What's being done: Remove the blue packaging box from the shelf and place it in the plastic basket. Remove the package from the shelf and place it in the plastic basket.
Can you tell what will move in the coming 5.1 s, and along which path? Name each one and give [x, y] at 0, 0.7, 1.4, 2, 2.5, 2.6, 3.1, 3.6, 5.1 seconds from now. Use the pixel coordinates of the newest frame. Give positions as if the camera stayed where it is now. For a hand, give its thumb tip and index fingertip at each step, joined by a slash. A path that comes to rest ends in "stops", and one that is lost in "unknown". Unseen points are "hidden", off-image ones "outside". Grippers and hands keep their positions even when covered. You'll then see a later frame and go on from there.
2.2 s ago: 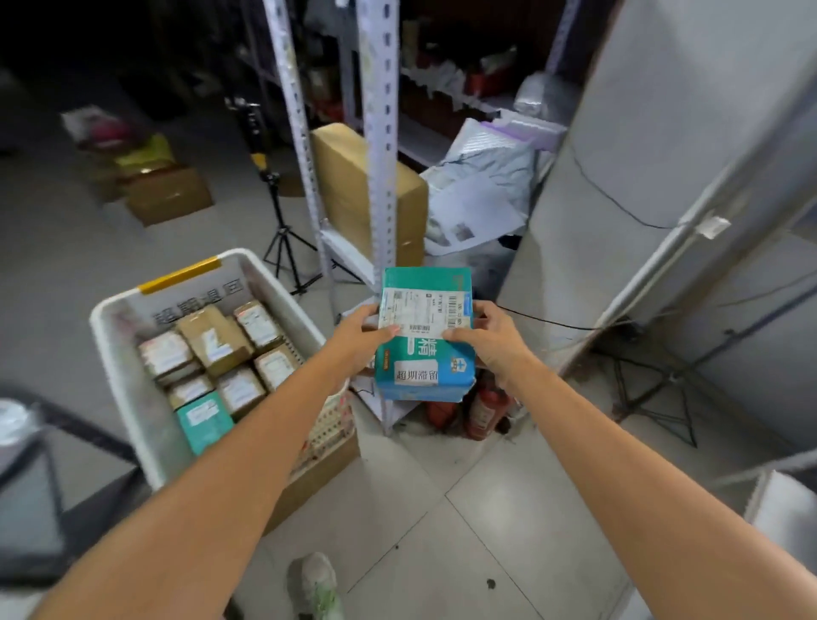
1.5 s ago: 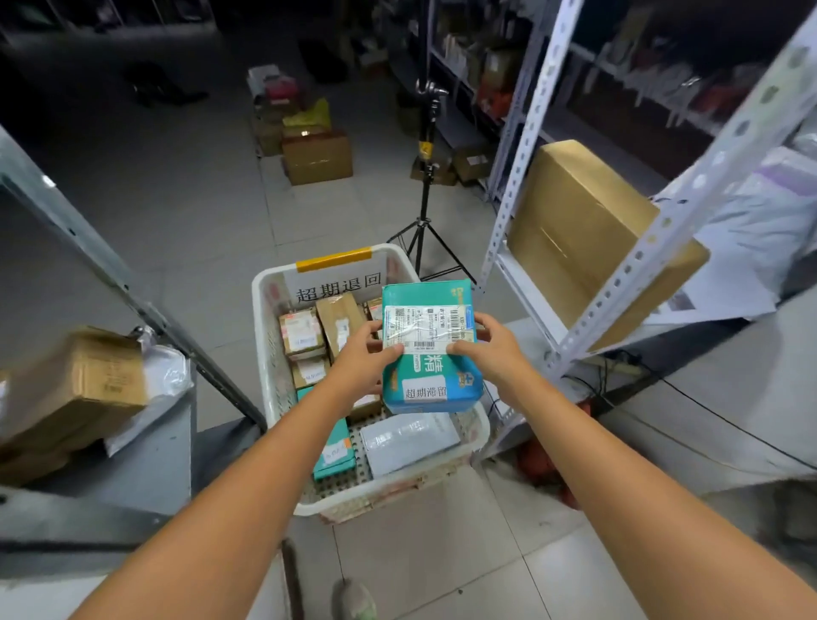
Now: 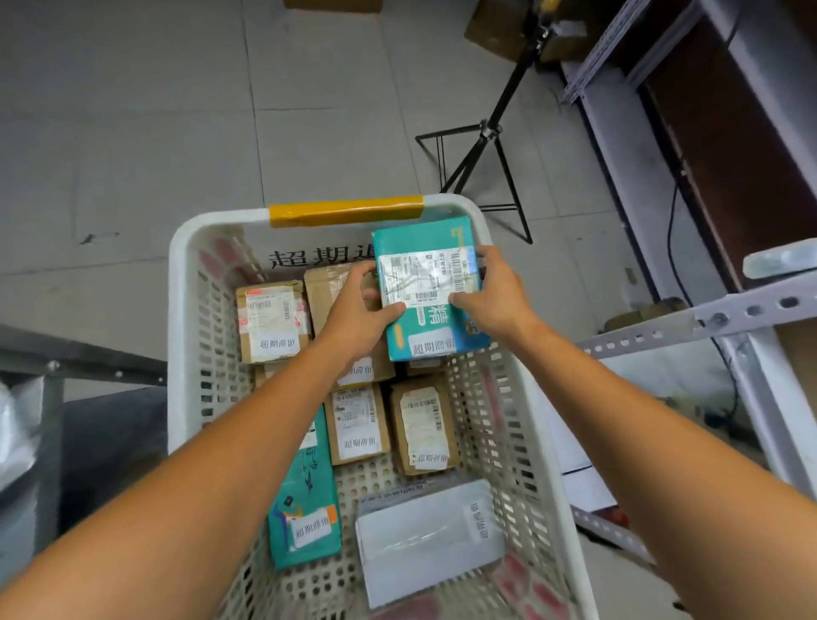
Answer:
left hand: [399, 306]/[378, 264] [383, 287]/[377, 265] [497, 141]/[491, 105] unknown
right hand: [453, 297]/[469, 254] [451, 286]/[454, 263] [694, 248]/[698, 212] unknown

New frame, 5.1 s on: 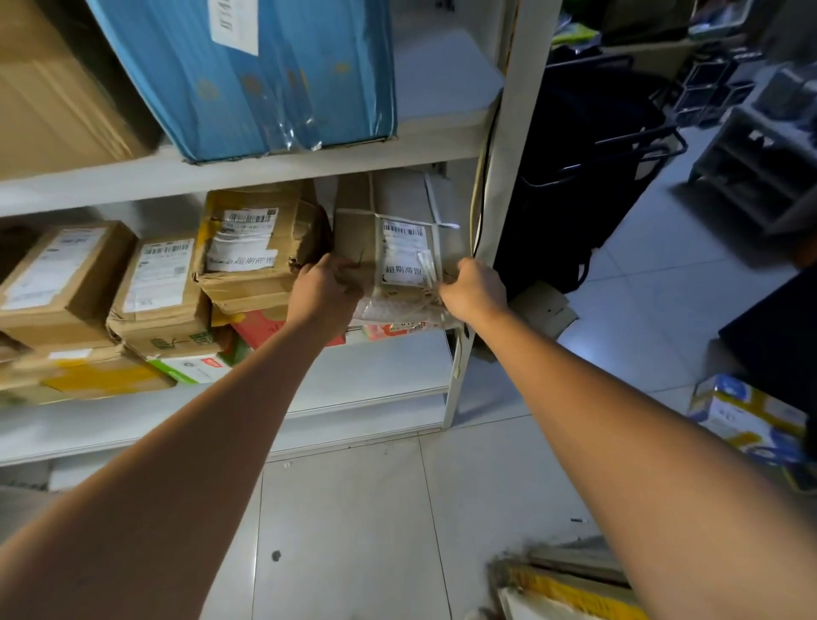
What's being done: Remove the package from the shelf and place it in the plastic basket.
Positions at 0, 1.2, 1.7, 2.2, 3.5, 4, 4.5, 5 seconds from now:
strapped brown cardboard package: [398, 240] [402, 265] [389, 311] [328, 396] outside outside hidden hidden
left hand: [355, 284]/[352, 265] [352, 308]/[337, 267] [325, 386]/[315, 317] [235, 510]/[232, 400] outside unknown
right hand: [436, 284]/[454, 278] [437, 315]/[468, 274] [448, 369]/[472, 310] [418, 471]/[435, 381] outside outside unknown

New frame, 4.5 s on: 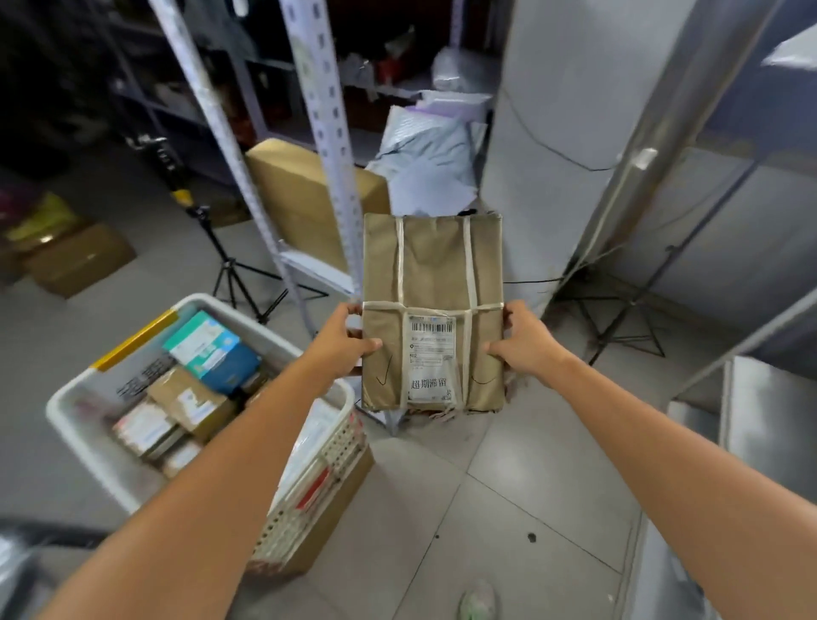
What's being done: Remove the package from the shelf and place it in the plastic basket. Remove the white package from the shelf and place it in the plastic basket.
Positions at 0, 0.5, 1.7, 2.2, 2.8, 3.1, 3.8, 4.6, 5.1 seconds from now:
strapped brown cardboard package: [433, 313] [289, 352] [170, 405] [177, 416] [181, 426] [182, 426] [182, 426] hidden hidden
left hand: [380, 344]/[369, 315] [240, 391]/[220, 370] [117, 446]/[81, 429] [125, 445]/[105, 423] [133, 433]/[108, 432] [105, 415]/[95, 410] [121, 296]/[118, 284] [510, 220]/[514, 204] [740, 341]/[758, 336]
right hand: [483, 346]/[497, 319] [334, 349]/[338, 323] [187, 373]/[177, 364] [197, 378]/[191, 376] [191, 373]/[183, 368] [173, 352]/[178, 345] [203, 258]/[214, 243] [606, 245]/[621, 235] outside

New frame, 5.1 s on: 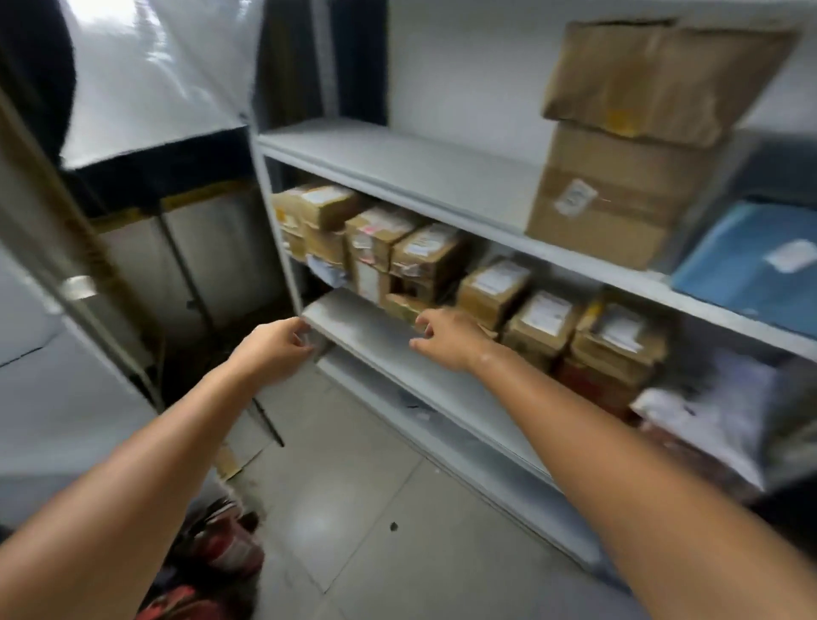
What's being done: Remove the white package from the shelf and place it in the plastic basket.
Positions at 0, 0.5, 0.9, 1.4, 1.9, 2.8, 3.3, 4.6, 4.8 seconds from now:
white bubble mailer package: [715, 412] [715, 412] [715, 412] [719, 392] [717, 407] [703, 425] [692, 482] [342, 335] [287, 327]
left hand: [313, 345]/[312, 331] [541, 386]/[537, 371] [632, 412]/[629, 403] [666, 410]/[650, 390] [659, 422]/[647, 401] [666, 430]/[646, 400] [651, 489]/[639, 445] [320, 354]/[300, 328] [270, 353]/[238, 325]
right hand: [411, 340]/[418, 324] [643, 414]/[650, 401] [745, 456]/[749, 445] [730, 439]/[751, 444] [725, 456]/[765, 455] [719, 458]/[756, 448] [719, 528]/[756, 508] [371, 346]/[384, 308] [319, 330]/[320, 299]

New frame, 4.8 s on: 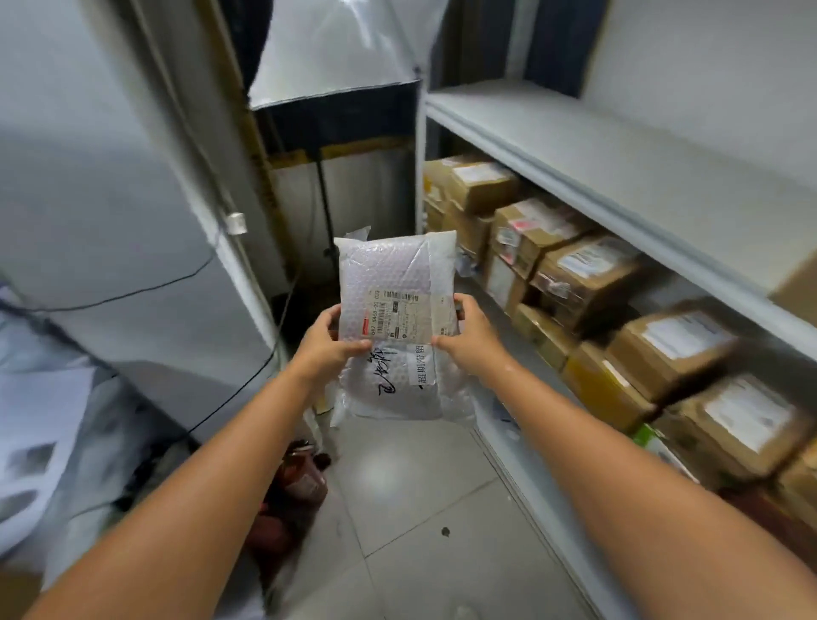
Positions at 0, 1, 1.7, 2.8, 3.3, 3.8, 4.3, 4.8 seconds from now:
white bubble mailer package: [400, 326] outside outside outside outside outside outside outside
left hand: [374, 349]/[352, 307] outside outside outside outside outside unknown
right hand: [432, 339]/[444, 302] outside/[101, 592] outside outside outside outside outside outside

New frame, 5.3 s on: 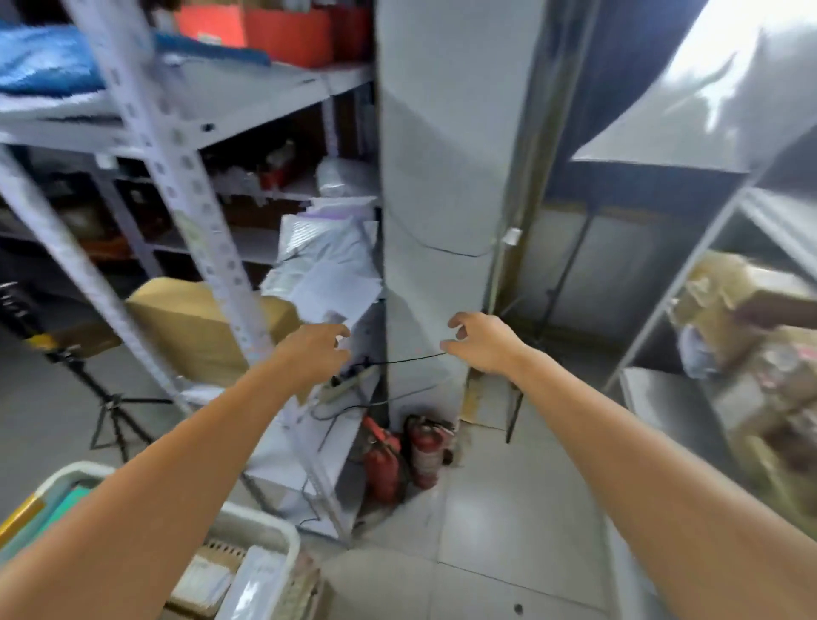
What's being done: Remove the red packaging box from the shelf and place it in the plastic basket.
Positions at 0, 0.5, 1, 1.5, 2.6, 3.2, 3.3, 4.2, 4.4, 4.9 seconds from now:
left hand: [347, 351]/[348, 333] [574, 352]/[578, 337] [794, 594]/outside outside outside outside outside outside outside outside
right hand: [442, 342]/[451, 326] [687, 416]/[708, 408] outside outside outside outside outside outside outside outside

